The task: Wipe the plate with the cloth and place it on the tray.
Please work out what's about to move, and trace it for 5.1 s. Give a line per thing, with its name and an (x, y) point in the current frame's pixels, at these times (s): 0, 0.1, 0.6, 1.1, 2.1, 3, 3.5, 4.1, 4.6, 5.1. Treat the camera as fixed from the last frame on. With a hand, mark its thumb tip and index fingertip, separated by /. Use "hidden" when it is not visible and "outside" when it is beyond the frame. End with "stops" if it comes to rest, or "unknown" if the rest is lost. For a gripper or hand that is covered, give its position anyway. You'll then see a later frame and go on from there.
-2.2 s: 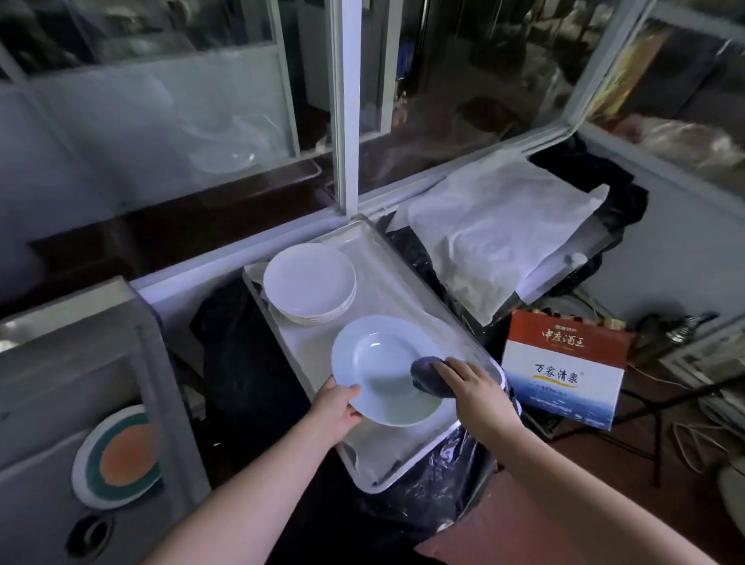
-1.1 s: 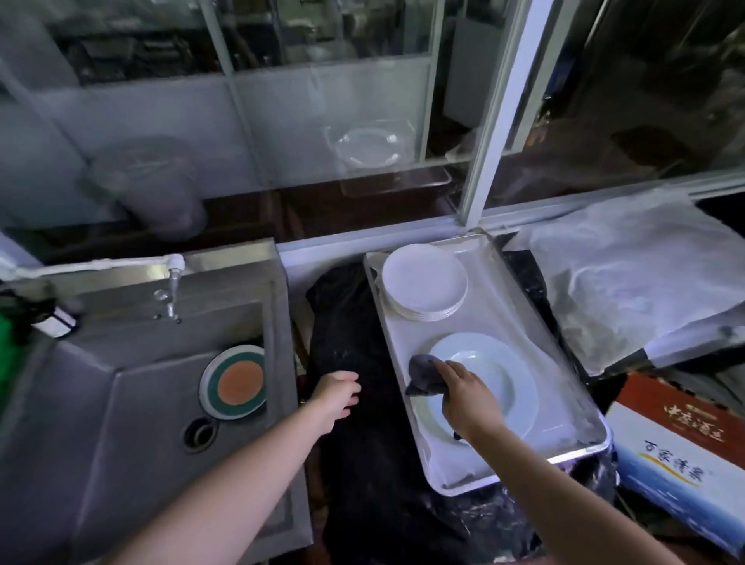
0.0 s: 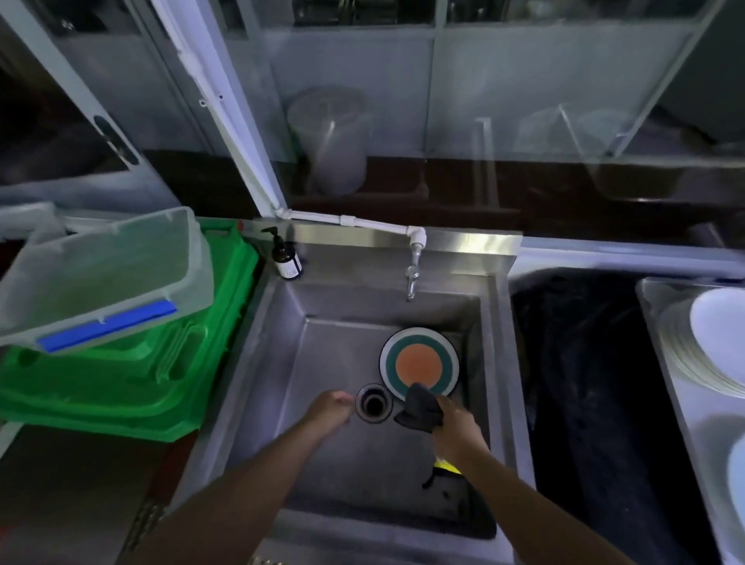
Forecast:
teal and orange plate: (419, 365) (419, 365) (419, 365) (419, 362) (383, 357) (351, 427) (345, 421) (352, 407) (339, 392) (344, 389)
gray and yellow cloth: (420, 410) (417, 399) (417, 396) (422, 403) (414, 396) (339, 399) (364, 347) (322, 367) (310, 389) (323, 373)
left hand: (350, 411)/(355, 412) (346, 401)/(351, 405) (371, 372)/(373, 369) (396, 365)/(390, 371) (334, 398)/(346, 371) (295, 393)/(317, 389) (298, 389)/(319, 376) (303, 376)/(321, 365) (297, 369)/(313, 363) (303, 367)/(320, 360)
right hand: (443, 425)/(430, 394) (436, 416)/(426, 387) (423, 417)/(429, 392) (426, 425)/(434, 401) (431, 425)/(425, 393) (322, 434)/(332, 397) (357, 361)/(367, 339) (310, 399)/(311, 369) (303, 427)/(296, 398) (313, 403)/(313, 377)

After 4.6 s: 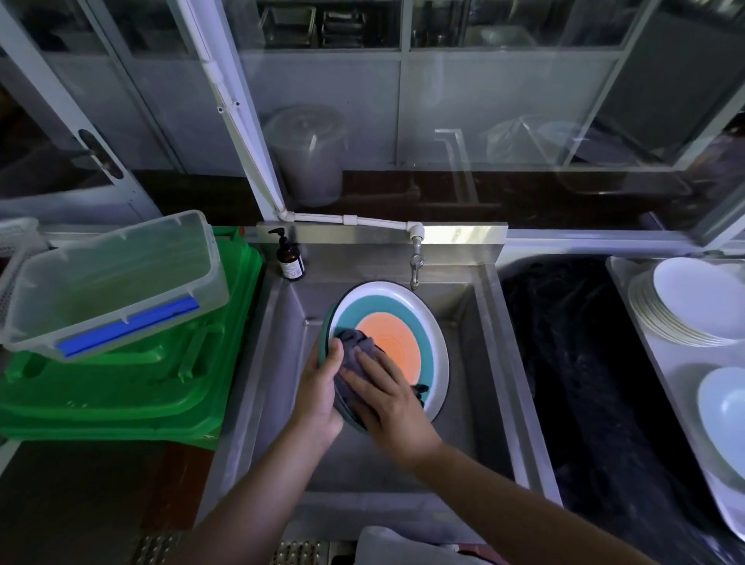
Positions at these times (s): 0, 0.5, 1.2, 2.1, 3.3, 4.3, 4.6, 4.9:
teal and orange plate: (385, 355) (386, 355) (365, 339) (373, 347) (373, 334) (382, 360) (384, 368) (369, 359)
gray and yellow cloth: (355, 358) (362, 345) (355, 385) (427, 379) (405, 371) (377, 374) (356, 363) (384, 318)
left hand: (348, 336)/(351, 338) (347, 338)/(357, 335) (325, 326)/(336, 331) (324, 360)/(341, 345) (366, 361)/(360, 346) (328, 353)/(357, 356) (331, 353)/(352, 355) (338, 359)/(341, 343)
right hand: (352, 393)/(343, 368) (357, 372)/(352, 351) (350, 429)/(349, 374) (413, 403)/(402, 392) (380, 385)/(379, 373) (378, 414)/(368, 370) (348, 391)/(335, 364) (381, 329)/(383, 311)

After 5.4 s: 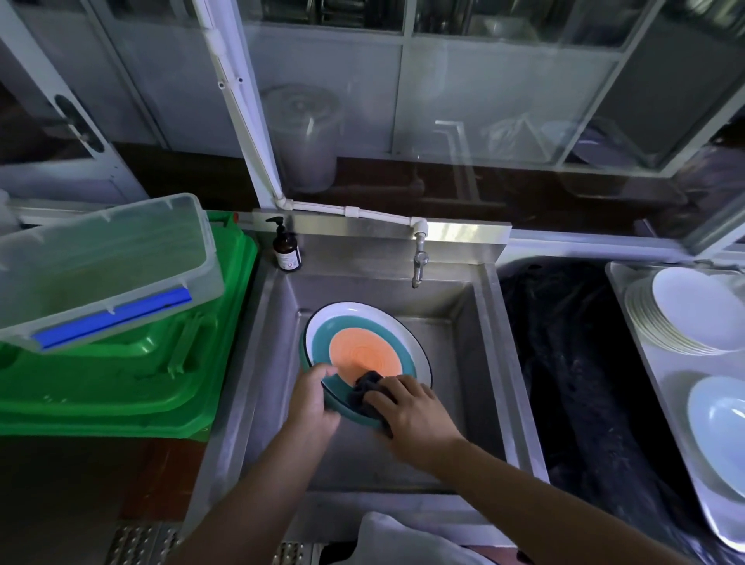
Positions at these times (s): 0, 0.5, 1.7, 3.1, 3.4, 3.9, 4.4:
teal and orange plate: (365, 360) (385, 370) (390, 365) (404, 396) (386, 376) (393, 389) (364, 366)
gray and yellow cloth: (370, 393) (411, 379) (360, 353) (380, 322) (427, 338) (382, 313) (367, 359)
left hand: (336, 372)/(341, 362) (385, 408)/(380, 363) (329, 328)/(385, 347) (378, 397)/(392, 390) (351, 379)/(366, 365) (359, 378)/(377, 369) (338, 361)/(359, 349)
right hand: (377, 433)/(368, 402) (412, 395)/(396, 377) (370, 379)/(361, 367) (367, 355)/(359, 330) (420, 339)/(422, 314) (377, 331)/(373, 309) (355, 389)/(349, 365)

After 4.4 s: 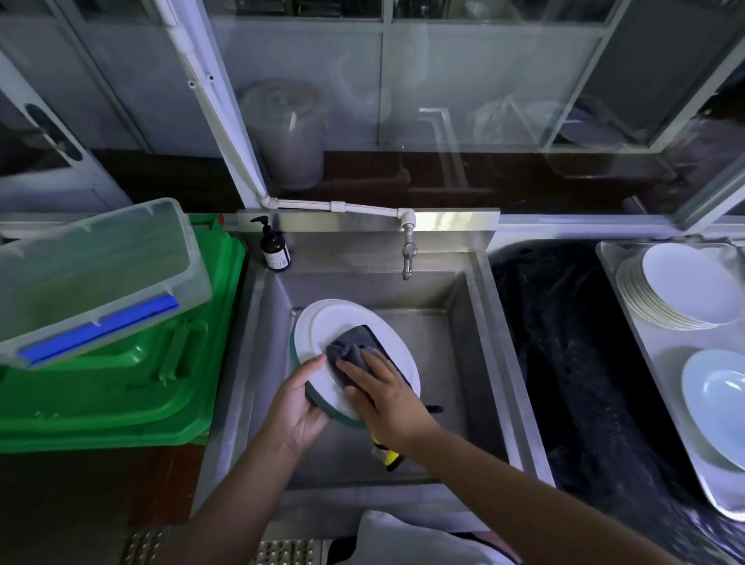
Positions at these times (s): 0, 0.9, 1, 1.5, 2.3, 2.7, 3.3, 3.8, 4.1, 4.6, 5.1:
teal and orange plate: (355, 362) (389, 403) (395, 399) (409, 397) (455, 396) (641, 405) outside outside outside outside outside
gray and yellow cloth: (357, 355) (385, 348) (391, 343) (400, 320) (440, 367) (573, 362) outside outside outside outside outside
left hand: (328, 359)/(349, 346) (338, 362)/(358, 405) (336, 365)/(346, 402) (364, 364)/(364, 356) (400, 408)/(407, 377) (536, 403)/(530, 376) (729, 404)/(716, 366) outside/(731, 383) outside/(739, 390) (710, 429)/(702, 416) outside/(731, 400)
right hand: (346, 387)/(340, 362) (416, 376)/(382, 350) (420, 369)/(387, 345) (418, 336)/(394, 315) (443, 410)/(435, 372) (602, 393)/(579, 358) outside outside outside outside outside

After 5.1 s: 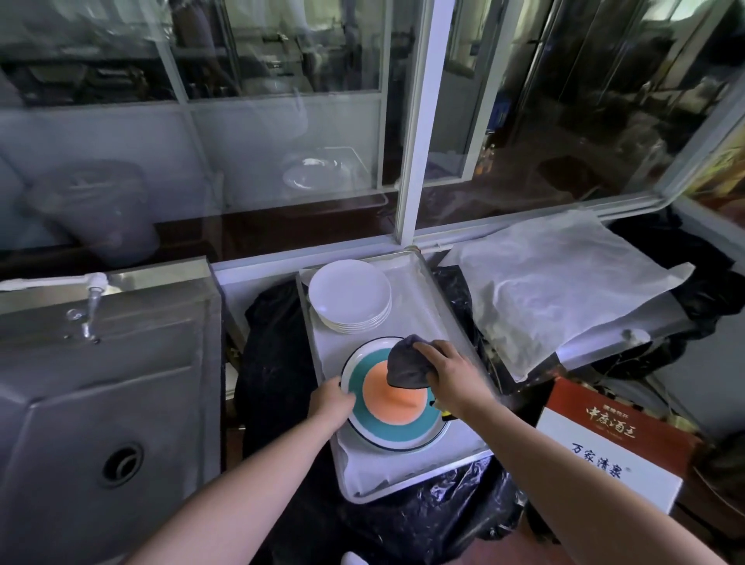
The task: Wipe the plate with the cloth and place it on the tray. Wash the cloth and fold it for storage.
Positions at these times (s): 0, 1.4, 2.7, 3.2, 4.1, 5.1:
teal and orange plate: (395, 394) (356, 418) stops
gray and yellow cloth: (409, 363) (34, 435) (30, 455) (53, 437) (57, 478) (24, 485)
left hand: (354, 396)/(353, 389) outside outside (74, 448)/(41, 440) (9, 451)/(10, 454) outside/(5, 455)
right hand: (435, 377)/(418, 348) (143, 417)/(145, 412) (31, 403)/(28, 418) (46, 396)/(55, 407) (57, 421)/(80, 422) outside/(26, 443)

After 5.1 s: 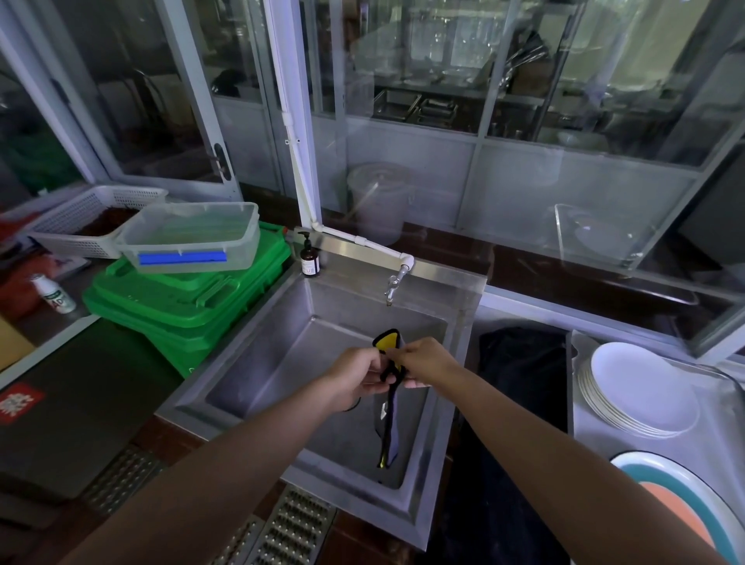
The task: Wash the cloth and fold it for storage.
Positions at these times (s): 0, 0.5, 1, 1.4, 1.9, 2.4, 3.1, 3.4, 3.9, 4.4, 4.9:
gray and yellow cloth: (389, 396) (391, 391) (424, 373) (445, 344) (411, 503) outside (386, 526) (391, 502) (393, 500) (393, 493) (391, 500)
left hand: (379, 369)/(391, 370) (378, 362)/(379, 332) (396, 336)/(399, 328) (417, 322)/(420, 313) (373, 539)/(380, 525) outside (354, 532)/(361, 525) (371, 461)/(370, 463) (364, 500)/(374, 489) (370, 550)/(381, 537) (365, 540)/(378, 522)
right hand: (389, 354)/(393, 366) (415, 355)/(411, 361) (462, 330)/(451, 331) (489, 328)/(474, 332) (442, 556)/outside outside (429, 540)/(425, 551) (428, 473)/(419, 471) (415, 517)/(415, 492) outside/(401, 533) (407, 555)/(402, 529)

